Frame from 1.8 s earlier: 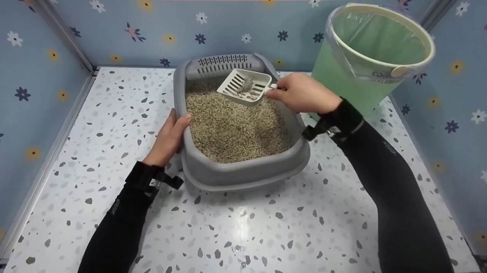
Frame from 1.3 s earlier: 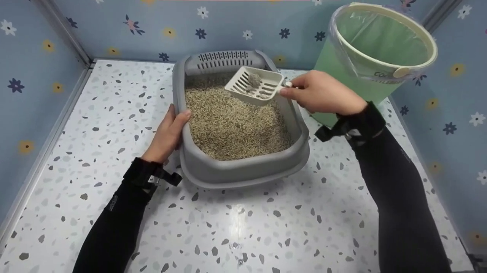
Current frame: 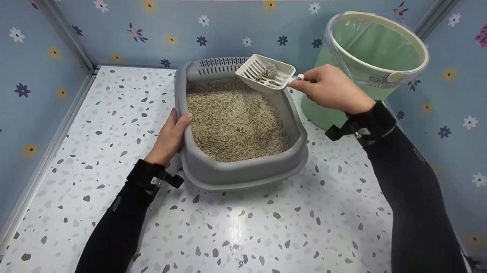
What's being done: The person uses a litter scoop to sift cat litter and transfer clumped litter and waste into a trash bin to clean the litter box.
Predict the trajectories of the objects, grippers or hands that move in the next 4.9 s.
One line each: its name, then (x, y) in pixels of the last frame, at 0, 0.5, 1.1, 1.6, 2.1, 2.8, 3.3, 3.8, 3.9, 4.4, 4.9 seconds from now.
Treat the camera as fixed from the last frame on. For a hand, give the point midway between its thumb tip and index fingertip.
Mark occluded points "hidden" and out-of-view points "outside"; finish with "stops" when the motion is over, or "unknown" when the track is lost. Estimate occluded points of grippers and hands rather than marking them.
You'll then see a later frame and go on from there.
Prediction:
white slotted litter scoop: (272, 75) (329, 36) (376, 35) (375, 39) (368, 39) (364, 20) (260, 91) (253, 94) (250, 93) (242, 90) (222, 94)
gray clump of litter: (271, 71) (327, 33) (374, 33) (366, 39) hidden hidden hidden hidden hidden hidden hidden
right hand: (294, 87) (342, 51) (385, 53) (387, 53) (393, 47) (377, 33) (277, 84) (263, 74) (260, 74) (250, 74) (230, 87)

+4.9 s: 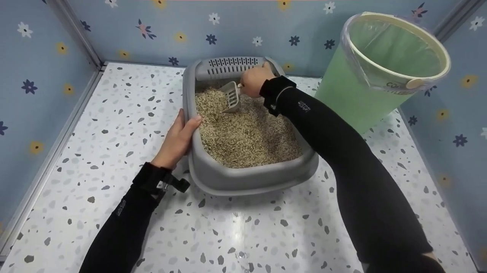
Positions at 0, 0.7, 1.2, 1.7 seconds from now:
white slotted litter scoop: (231, 96) (222, 101) (220, 102) (228, 96)
right hand: (240, 88) (231, 97) (236, 96) (245, 94)

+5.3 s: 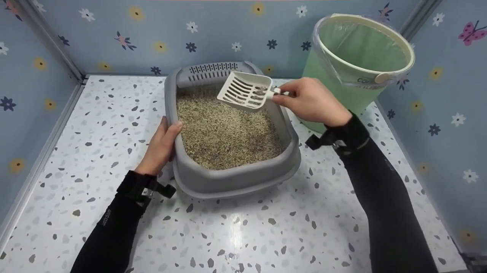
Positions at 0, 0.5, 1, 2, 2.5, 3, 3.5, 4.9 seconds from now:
white slotted litter scoop: hidden (251, 94) (248, 93) (262, 86) (270, 83) (348, 26) (362, 43) (233, 100)

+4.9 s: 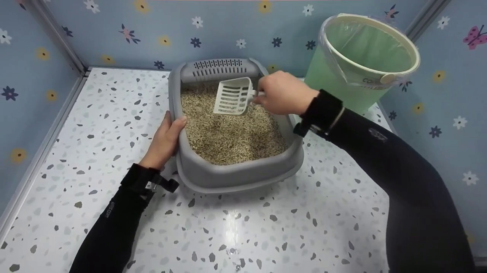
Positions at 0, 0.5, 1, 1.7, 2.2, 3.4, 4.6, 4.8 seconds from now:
white slotted litter scoop: (239, 96) (226, 112) (227, 115) stops
gray plastic litter box: (234, 127) (234, 127) (234, 126) (234, 127) (234, 127) (224, 123) (219, 122) (220, 121)
left hand: (177, 109) (178, 110) (177, 108) (174, 121) (185, 135) (160, 130) (151, 121) (148, 122)
right hand: (254, 98) (239, 112) (241, 114) (276, 92) (272, 98) (271, 98) (285, 110) (285, 106)

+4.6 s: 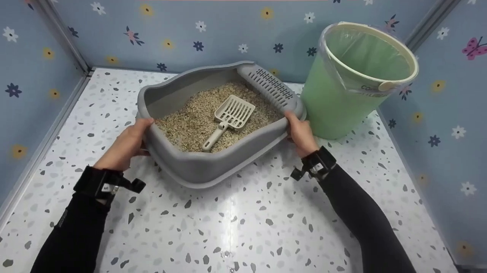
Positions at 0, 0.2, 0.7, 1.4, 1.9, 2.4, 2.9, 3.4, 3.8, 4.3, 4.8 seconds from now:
gray plastic litter box: (218, 124) (219, 124) (222, 123) (224, 121) (221, 112) (220, 111) (220, 112) (221, 112) (222, 112) (225, 113) (226, 113)
left hand: (151, 122) (148, 122) (157, 133) (157, 144) (135, 130) (140, 131) (152, 125) (165, 118) (173, 125) (179, 130) (171, 118)
right hand: (284, 115) (284, 111) (291, 108) (289, 109) (287, 118) (286, 114) (287, 110) (287, 115) (290, 110) (290, 119) (286, 115)

